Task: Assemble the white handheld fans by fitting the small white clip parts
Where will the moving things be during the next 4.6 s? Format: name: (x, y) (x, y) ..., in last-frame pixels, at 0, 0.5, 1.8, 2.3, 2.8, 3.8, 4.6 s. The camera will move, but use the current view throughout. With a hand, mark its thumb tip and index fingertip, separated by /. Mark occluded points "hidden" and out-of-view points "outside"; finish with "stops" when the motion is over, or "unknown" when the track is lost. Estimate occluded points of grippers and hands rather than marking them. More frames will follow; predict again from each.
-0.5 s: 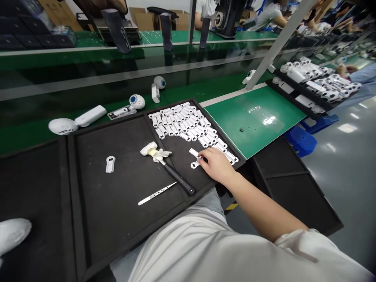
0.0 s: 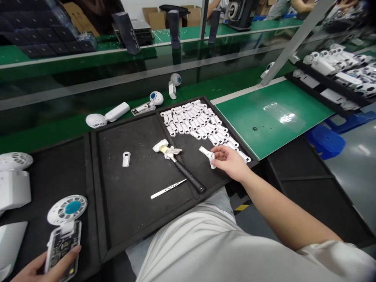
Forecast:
white handheld fan: hidden (73, 192) (102, 180) (92, 191) (90, 183) (45, 116) (45, 116)
small white clip part: (212, 160) (207, 163) (123, 183) (124, 190) (120, 186) hidden hidden
small white clip part: (204, 150) (204, 150) (204, 150) (204, 150) (204, 150) (203, 152) (208, 159)
cloth-wrapped hammer with black handle: (178, 164) (178, 164) (184, 162) (178, 185) (176, 189) (182, 176) (182, 176)
right hand: (210, 161)/(210, 155) (209, 162)/(205, 155) (188, 168)/(189, 166) (186, 201)/(182, 199) (189, 203)/(185, 200) (206, 156)/(207, 149) (210, 163)/(210, 157)

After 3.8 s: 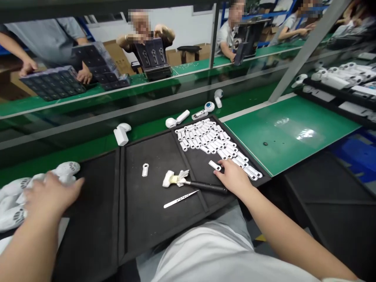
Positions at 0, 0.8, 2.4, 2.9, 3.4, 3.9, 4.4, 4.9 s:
white handheld fan: (66, 172) hidden (138, 179) (142, 176) (140, 174) (132, 181) (141, 177) (145, 173)
small white clip part: (214, 165) (218, 173) (144, 187) (149, 189) (146, 187) (140, 193) (146, 187) (151, 186)
cloth-wrapped hammer with black handle: (193, 183) (193, 183) (191, 182) (192, 193) (194, 209) (195, 181) (194, 184) (200, 186)
right hand: (217, 169)/(218, 163) (220, 175)/(220, 170) (198, 185)/(201, 186) unknown

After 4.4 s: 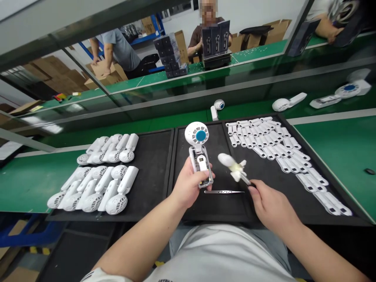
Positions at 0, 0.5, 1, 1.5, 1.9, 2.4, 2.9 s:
white handheld fan: (200, 154) (202, 152) (194, 157) (193, 157) (184, 160) (190, 163) (188, 162)
small white clip part: (202, 164) (206, 165) (200, 168) (201, 167) (196, 170) (195, 179) (191, 177)
cloth-wrapped hammer with black handle: (245, 179) (256, 183) (271, 188) (257, 182) (249, 178) (241, 180) (241, 181)
left hand: (210, 168)/(203, 162) (216, 178)/(204, 153) (210, 182)/(201, 161) (188, 164)/(199, 159) (209, 185)/(203, 167) (191, 158)/(207, 163) (189, 162)/(205, 161)

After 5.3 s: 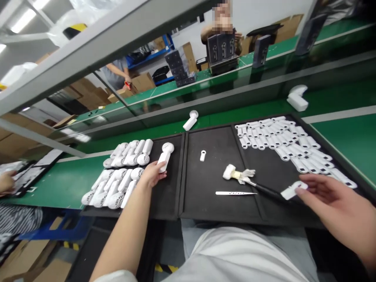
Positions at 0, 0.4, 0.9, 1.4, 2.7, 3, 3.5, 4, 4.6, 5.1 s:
white handheld fan: (164, 157) (221, 169) (241, 174) (210, 164) (208, 163) (218, 166) (217, 167) (207, 172) (201, 152) (253, 182)
small white clip part: (293, 190) (243, 194) (244, 192) (213, 173) (210, 176) (218, 177) (214, 181) (211, 185) (192, 164) (248, 201)
cloth-wrapped hammer with black handle: hidden hidden hidden hidden (258, 179) (250, 187) (231, 185) (257, 180) (272, 171) (281, 170)
left hand: (168, 162)/(167, 162) (211, 182)/(221, 178) (240, 196)/(231, 169) (220, 185)/(213, 170) (214, 169)/(214, 171) (230, 179)/(220, 171) (229, 186)/(219, 173) (215, 172)/(219, 171) (195, 157)/(201, 155) (263, 212)/(253, 198)
right hand: (294, 188)/(297, 183) (246, 192)/(249, 186) (242, 190)/(245, 184) (259, 185)/(264, 187) (271, 188)/(274, 197) (263, 198)/(262, 205) (251, 199)/(255, 212) (268, 188)/(277, 198) (267, 179)/(268, 172) (259, 157)/(257, 155)

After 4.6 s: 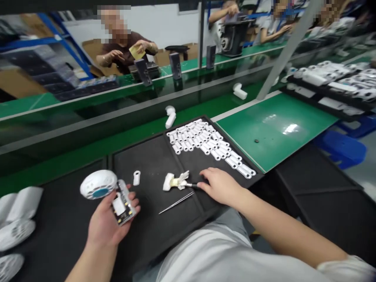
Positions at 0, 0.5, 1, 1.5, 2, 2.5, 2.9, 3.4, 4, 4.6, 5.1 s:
white handheld fan: (112, 196) (185, 198) (161, 201) (155, 209) (147, 203) (149, 201) (141, 208) (131, 211) (163, 206) (175, 217) (183, 226)
small white clip part: (119, 205) (184, 221) (164, 218) (158, 215) (154, 208) (155, 206) (145, 216) (136, 220) hidden hidden hidden
cloth-wrapped hammer with black handle: (191, 185) (199, 179) (198, 188) (197, 188) (190, 207) (199, 207) (198, 183) (209, 176) stops
metal tweezers: (177, 203) (177, 203) (177, 203) (177, 203) (177, 203) (177, 203) (177, 203) (164, 216) (157, 238) hidden hidden
left hand: (122, 193)/(131, 186) (196, 226)/(188, 213) (176, 220)/(170, 205) (169, 221)/(165, 208) (168, 214)/(159, 201) (167, 213)/(157, 202) (159, 223)/(150, 208) (151, 225)/(144, 207) (169, 234)/(168, 216) (179, 248)/(180, 237) (186, 260)/(189, 244)
right hand: (200, 182)/(200, 175) (187, 167)/(187, 164) (199, 191)/(201, 186) (199, 191)/(201, 187) (198, 210)/(196, 209) (197, 215)/(198, 218) (205, 189)/(206, 188) (179, 210)/(176, 207) (193, 218)/(193, 226) (207, 240)/(205, 242) (212, 250)/(209, 250)

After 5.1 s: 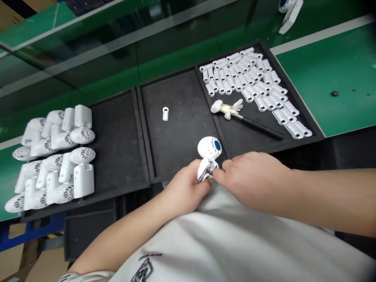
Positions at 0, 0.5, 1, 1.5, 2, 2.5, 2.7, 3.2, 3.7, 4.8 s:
white handheld fan: (208, 159) (208, 159) (211, 168) (211, 171) (212, 170) (215, 171) (216, 171) (216, 171) (217, 175) (161, 143)
cloth-wrapped hammer with black handle: (246, 120) (246, 120) (246, 120) (246, 120) (246, 120) (246, 120) (246, 120) (246, 120) (246, 120) (233, 117)
left hand: (208, 182)/(212, 173) (210, 184)/(211, 174) (209, 192)/(214, 184) (211, 196)/(214, 188) (211, 199)/(215, 186) (213, 199)/(219, 187) (214, 200)/(219, 187) (215, 200)/(220, 187) (217, 200)/(222, 194) (180, 165)/(174, 146)
right hand: (234, 182)/(230, 181) (238, 181)/(232, 180) (236, 196)/(227, 193) (234, 198)/(227, 197) (239, 197)/(231, 197) (244, 205)/(233, 202) (244, 206)/(234, 204) (244, 203)/(233, 203) (240, 204)/(231, 202) (228, 119)/(233, 111)

